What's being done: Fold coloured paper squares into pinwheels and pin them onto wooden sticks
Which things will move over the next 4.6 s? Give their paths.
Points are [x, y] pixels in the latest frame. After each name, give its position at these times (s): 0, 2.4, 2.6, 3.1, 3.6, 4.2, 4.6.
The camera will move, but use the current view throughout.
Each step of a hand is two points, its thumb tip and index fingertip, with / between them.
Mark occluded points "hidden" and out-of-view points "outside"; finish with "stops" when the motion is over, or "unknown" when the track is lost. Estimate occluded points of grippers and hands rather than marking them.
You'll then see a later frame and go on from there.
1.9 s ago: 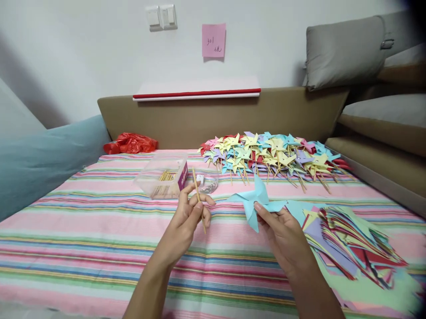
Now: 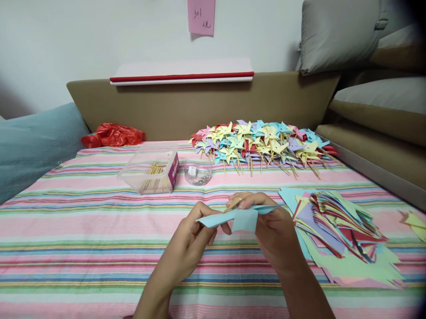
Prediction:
pale green pinwheel paper: hidden hidden hidden hidden hidden [404, 177] [243, 190]
left hand: [217, 221]/[219, 228] [210, 207]/[217, 210] [211, 206]/[218, 211] [207, 217]/[203, 224] [210, 211]/[206, 218] [210, 209]/[208, 215] [209, 200]/[221, 200]
right hand: [242, 212]/[240, 213] [270, 137]/[275, 135] [294, 147]/[297, 150] [351, 206]/[348, 198] [332, 197]/[336, 195] [420, 181]/[425, 159] [260, 185]/[254, 172]

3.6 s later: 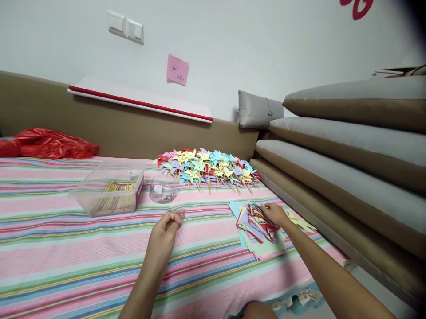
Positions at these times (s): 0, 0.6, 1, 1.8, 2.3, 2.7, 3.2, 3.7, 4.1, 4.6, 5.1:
pale green pinwheel paper: hidden [281, 191] [207, 202] [180, 219] [183, 211] [185, 210] [186, 211] [187, 212] [197, 222] [200, 211] [179, 211]
left hand: [183, 219]/[180, 225] [183, 217]/[180, 223] [184, 209]/[191, 212] [184, 215]/[175, 209] [188, 214]/[188, 212] [191, 217]/[191, 218] [190, 218]/[191, 223] [191, 218]/[188, 219] [198, 227]/[196, 216] [200, 219]/[196, 216] [182, 212]/[179, 218]
right hand: [260, 208]/[262, 206] [285, 192]/[286, 183] [218, 196]/[214, 189] [200, 224]/[194, 211] [197, 221]/[194, 223] [196, 218]/[195, 223] [195, 219]/[194, 222] [203, 211]/[206, 211] [198, 224]/[192, 223] [202, 211]/[197, 208] [199, 217]/[203, 201]

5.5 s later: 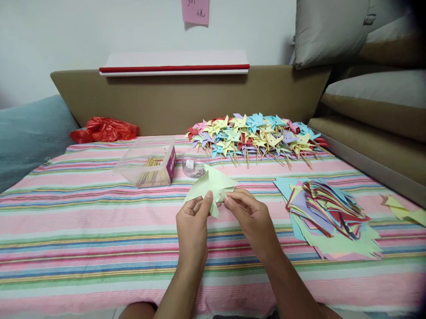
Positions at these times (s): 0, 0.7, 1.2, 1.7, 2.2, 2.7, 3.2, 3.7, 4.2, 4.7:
pale green pinwheel paper: [211, 188] [221, 188] [220, 189] [221, 189] [228, 197] [228, 200] [236, 186] [228, 189] [214, 192] [213, 190]
left hand: [214, 193]/[214, 195] [224, 197]/[221, 198] [223, 197]/[219, 198] [222, 197]/[218, 202] [228, 204]/[223, 214] [231, 207]/[225, 216] [236, 203]/[231, 195] [224, 197]/[223, 193] [212, 193]/[214, 196] [213, 193]/[213, 193]
right hand: [225, 199]/[220, 197] [226, 198]/[225, 199] [225, 198]/[227, 200] [230, 200]/[238, 184] [230, 205]/[226, 198] [230, 206]/[225, 203] [238, 191]/[233, 187] [227, 196]/[224, 190] [240, 191]/[239, 183] [225, 204]/[227, 204]

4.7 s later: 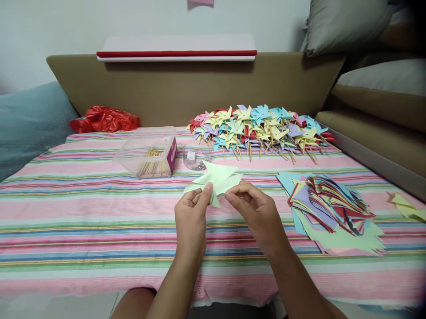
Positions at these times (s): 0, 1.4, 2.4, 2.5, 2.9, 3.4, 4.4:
pale green pinwheel paper: [214, 182] [221, 181] [240, 192] [244, 185] [233, 184] [230, 185] [211, 186]
left hand: [214, 184]/[214, 184] [221, 187]/[219, 190] [233, 200]/[225, 186] [238, 202]/[227, 183] [231, 188]/[227, 195] [228, 188]/[228, 194] [212, 182]/[211, 187]
right hand: [227, 196]/[228, 196] [233, 190]/[253, 176] [240, 191]/[235, 187] [246, 184]/[239, 183] [234, 186]/[226, 185] [230, 188]/[224, 186] [220, 203]/[220, 197]

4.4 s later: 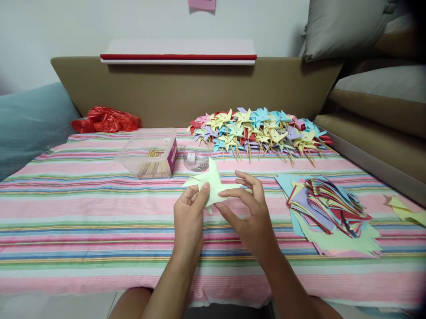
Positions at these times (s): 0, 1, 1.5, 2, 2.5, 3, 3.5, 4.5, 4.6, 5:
pale green pinwheel paper: [210, 186] [222, 184] [223, 185] [223, 184] [226, 186] [203, 168] [123, 156] [128, 156] [128, 156] [152, 157]
left hand: [212, 183]/[211, 187] [224, 189]/[222, 198] [226, 190]/[222, 197] [225, 191]/[221, 200] [227, 191]/[226, 197] [200, 168]/[202, 174] [118, 156]/[126, 159] [123, 158]/[133, 162] [123, 158]/[133, 162] [150, 159]/[156, 161]
right hand: [219, 203]/[219, 197] [231, 193]/[231, 194] [230, 192]/[230, 193] [228, 192]/[230, 194] [229, 192]/[228, 193] [246, 180]/[241, 181] [193, 160]/[196, 158] [195, 158]/[197, 153] [194, 149]/[197, 147] [247, 186]/[245, 192]

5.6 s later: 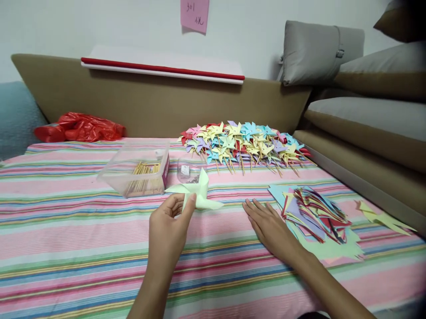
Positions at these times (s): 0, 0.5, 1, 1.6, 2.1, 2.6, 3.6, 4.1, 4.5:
pale green pinwheel paper: [197, 193] [215, 198] [232, 204] [238, 205] [239, 206] [239, 207] [242, 212] stops
left hand: [197, 195]/[197, 201] [216, 200]/[214, 206] [230, 211]/[226, 221] [236, 213]/[233, 222] [237, 214]/[231, 226] [238, 216]/[230, 229] [240, 218]/[237, 226] stops
right hand: [253, 219]/[242, 205] [256, 212]/[249, 209] [244, 217]/[243, 218] [243, 215]/[241, 216] [243, 216]/[240, 217] [244, 216]/[241, 218] [248, 216]/[247, 204] [246, 218]/[241, 212] [246, 216]/[241, 209]

